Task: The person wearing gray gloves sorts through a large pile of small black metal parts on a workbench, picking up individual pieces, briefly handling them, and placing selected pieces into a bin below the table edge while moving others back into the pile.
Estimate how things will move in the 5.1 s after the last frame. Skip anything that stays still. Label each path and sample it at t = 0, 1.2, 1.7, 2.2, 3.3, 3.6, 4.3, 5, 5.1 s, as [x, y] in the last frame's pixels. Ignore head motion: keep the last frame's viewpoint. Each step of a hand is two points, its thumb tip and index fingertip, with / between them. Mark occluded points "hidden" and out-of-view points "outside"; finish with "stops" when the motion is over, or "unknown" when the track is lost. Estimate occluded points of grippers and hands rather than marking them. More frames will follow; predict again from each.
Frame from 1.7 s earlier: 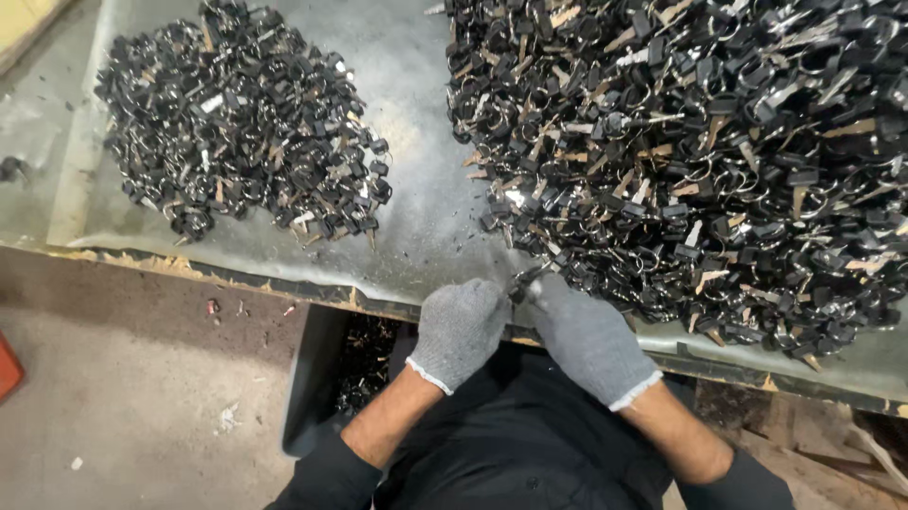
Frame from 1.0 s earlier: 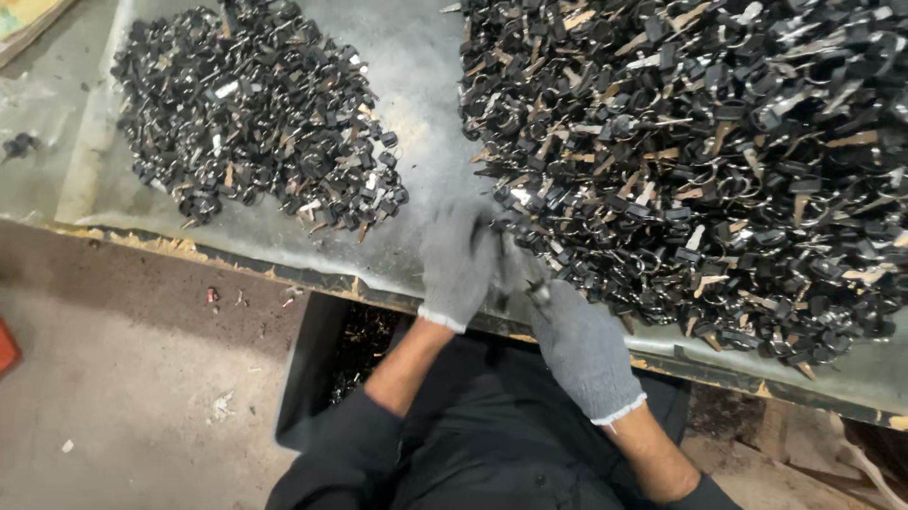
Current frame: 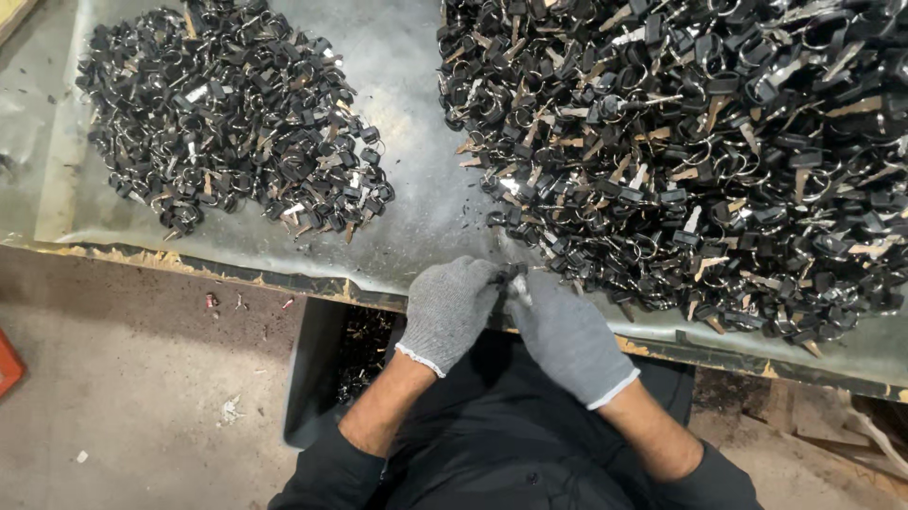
left hand: [493, 289]/[493, 280] [488, 290]/[498, 273] [493, 287]/[490, 278] [488, 302]/[504, 280] [489, 294]/[496, 270] [495, 310]/[496, 287] [502, 284]/[498, 265] [493, 296]/[499, 275] [494, 290]/[499, 268]
right hand: [511, 307]/[529, 289] [527, 306]/[529, 289] [528, 310]/[527, 252] [521, 312]/[534, 308] [523, 288]/[537, 265] [514, 303]/[525, 291] [536, 312]/[547, 299] [529, 306]/[535, 285] [520, 303]/[539, 287]

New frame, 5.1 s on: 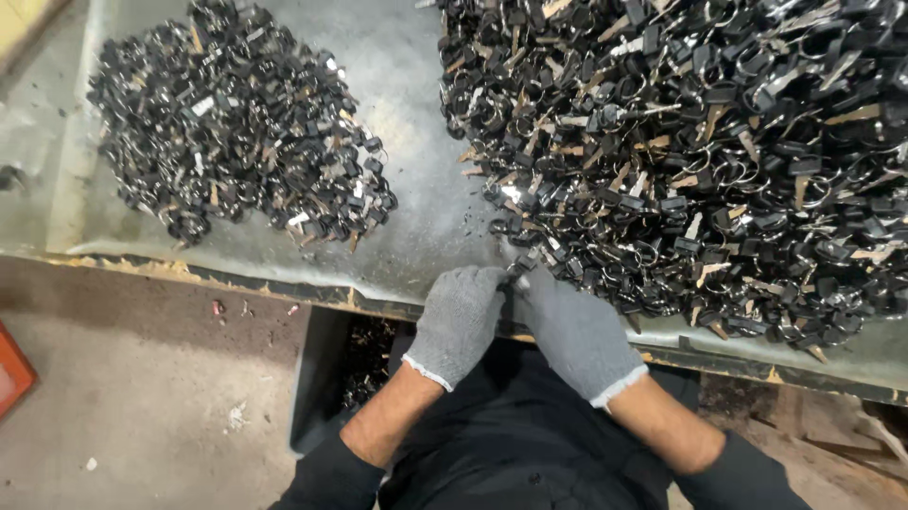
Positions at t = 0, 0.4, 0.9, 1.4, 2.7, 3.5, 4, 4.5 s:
small metal trimming blade: [521, 280] [521, 273] [518, 292] [523, 286] [522, 280] [519, 274] [516, 288] [537, 304]
black-headed keys on a ring: [514, 273] [506, 272] [517, 287] [398, 234] [355, 235] [355, 235] [355, 235] hidden
black-headed keys on a ring: hidden hidden [502, 225] [502, 225] [510, 276] [506, 276] [503, 290] [489, 266]
left hand: [497, 296]/[502, 273] [490, 296]/[500, 269] [499, 309]/[495, 304] [452, 253]/[444, 241] [498, 295]/[498, 285] [491, 289]/[494, 261] [499, 302]/[491, 299] [526, 287]/[517, 254]
right hand: [524, 308]/[542, 293] [509, 304]/[520, 282] [537, 305]/[544, 298] [534, 310]/[542, 291] [515, 304]/[535, 294] [525, 303]/[528, 297] [514, 319]/[530, 305] [539, 326]/[546, 298]

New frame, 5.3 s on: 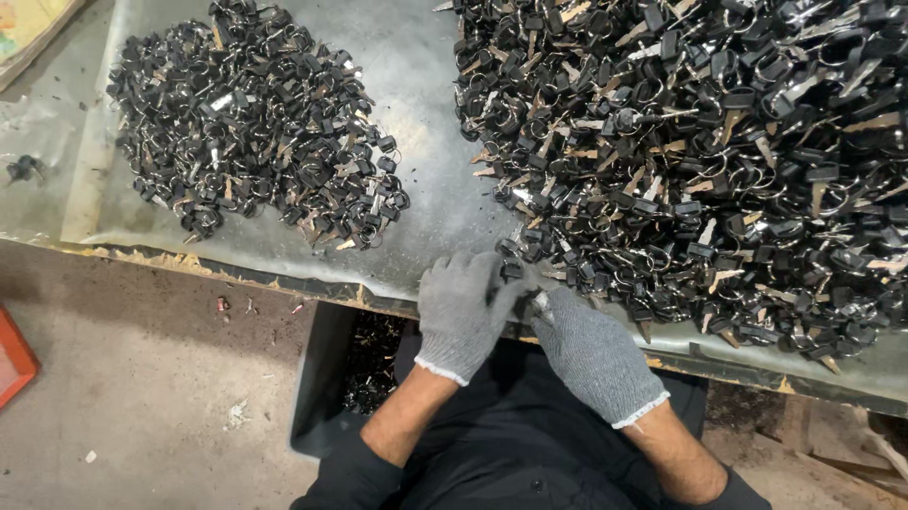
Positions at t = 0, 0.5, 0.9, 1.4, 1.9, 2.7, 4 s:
small metal trimming blade: [539, 299] [526, 283] [531, 284] [536, 284] [535, 285] [533, 288] [526, 285]
left hand: [513, 281]/[498, 265] [507, 288]/[505, 278] [504, 286]/[501, 282] [502, 290]/[505, 278] [504, 295]/[507, 283] [504, 296]/[504, 284] [507, 303]/[495, 303]
right hand: [538, 324]/[543, 298] [536, 306]/[549, 288] [540, 290]/[546, 279] [540, 303]/[553, 278] [542, 309]/[550, 270] [537, 306]/[552, 272] [535, 295]/[540, 273]

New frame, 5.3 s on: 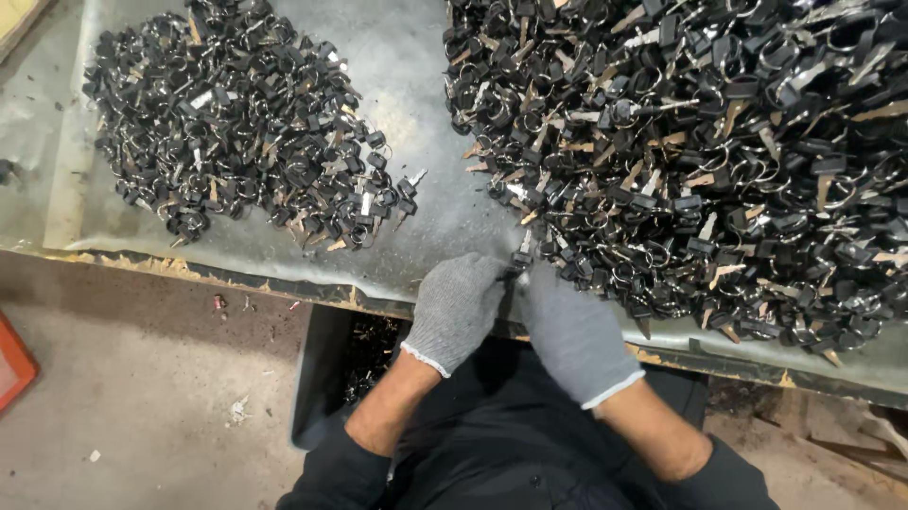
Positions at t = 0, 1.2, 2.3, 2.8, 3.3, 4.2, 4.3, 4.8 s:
small metal trimming blade: [521, 279] [518, 308] [519, 274] [522, 270] [506, 282] [512, 298] [532, 277] [528, 278]
black-headed keys on a ring: [519, 261] [526, 271] [508, 272] [505, 265] [507, 260] [514, 272] [509, 278] [507, 274]
left hand: [502, 286]/[505, 274] [512, 267]/[537, 230] [492, 281]/[496, 270] [494, 291]/[500, 271] [488, 286]/[496, 263] [490, 300]/[506, 273] [494, 300]/[502, 264] [496, 295]/[495, 261]
right hand: [529, 298]/[546, 289] [524, 336]/[536, 317] [529, 288]/[539, 263] [526, 295]/[533, 271] [510, 302]/[519, 252] [509, 317]/[511, 309] [532, 292]/[543, 286] [520, 292]/[535, 280]

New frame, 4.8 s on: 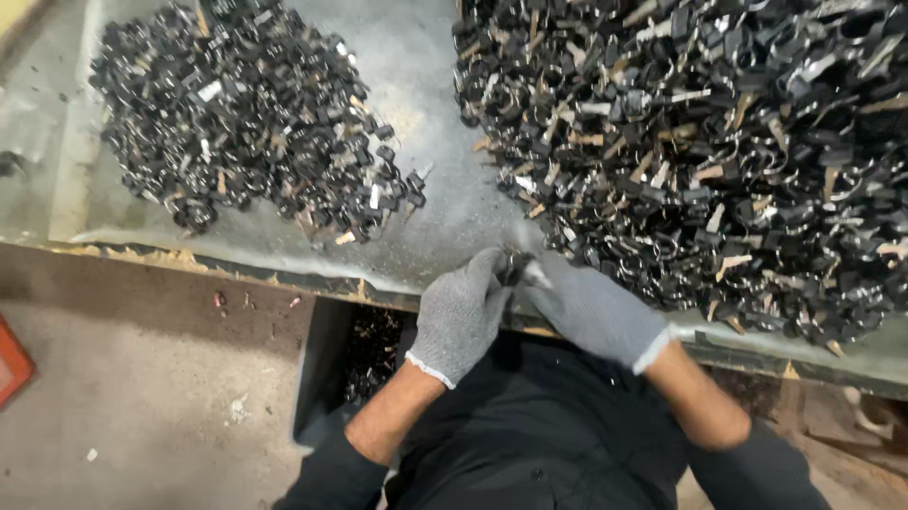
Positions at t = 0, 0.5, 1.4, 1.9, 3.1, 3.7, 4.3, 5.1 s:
small metal trimming blade: [533, 271] [508, 309] [530, 274] [527, 294] [530, 272] [544, 263] [533, 280] [543, 287]
black-headed keys on a ring: [512, 266] [526, 269] [517, 272] [388, 232] stops
black-headed keys on a ring: hidden hidden hidden [558, 243] [517, 253] [527, 262] [523, 264] [534, 263]
left hand: [501, 288]/[500, 254] [508, 262]/[519, 238] [511, 288]/[495, 294] [547, 250]/[567, 227] [505, 283]/[510, 273] [509, 281]/[511, 263] [493, 276]/[486, 259] [522, 270]/[523, 247]
right hand: [525, 285]/[540, 274] [515, 330]/[531, 314] [541, 284]/[549, 277] [533, 314]/[546, 304] [543, 286]/[561, 267] [541, 281]/[559, 265] [535, 308]/[551, 294] [538, 309]/[551, 284]

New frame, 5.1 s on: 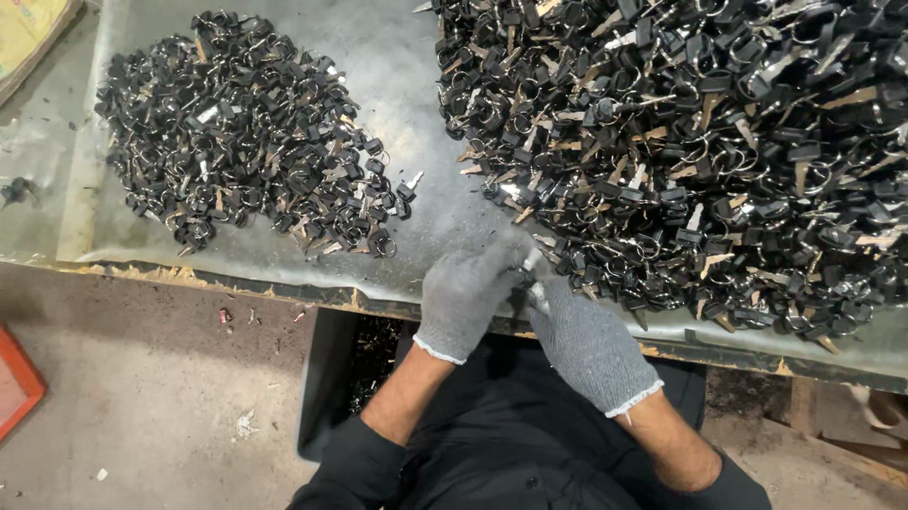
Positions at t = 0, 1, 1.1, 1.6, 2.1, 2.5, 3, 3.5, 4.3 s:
small metal trimming blade: [538, 293] hidden hidden [524, 276] [518, 270] [518, 272] [517, 270] [516, 276] [515, 286]
black-headed keys on a ring: [526, 269] [513, 259] [516, 257] [516, 262] [511, 259] [515, 262] [513, 259] [511, 253] [519, 260]
left hand: [515, 276]/[515, 254] [496, 275]/[499, 270] [497, 280]/[500, 275] [499, 282]/[498, 275] [499, 282]/[498, 270] [502, 275]/[501, 270] [500, 281]/[501, 269] [491, 287]/[504, 254] [498, 295]/[493, 293]
right hand: [533, 315]/[546, 290] [539, 286]/[541, 261] [532, 280]/[539, 271] [530, 296]/[536, 238] [522, 298]/[531, 257] [532, 286]/[544, 266] [522, 284]/[532, 258] [526, 291]/[537, 281] [520, 304]/[532, 285]

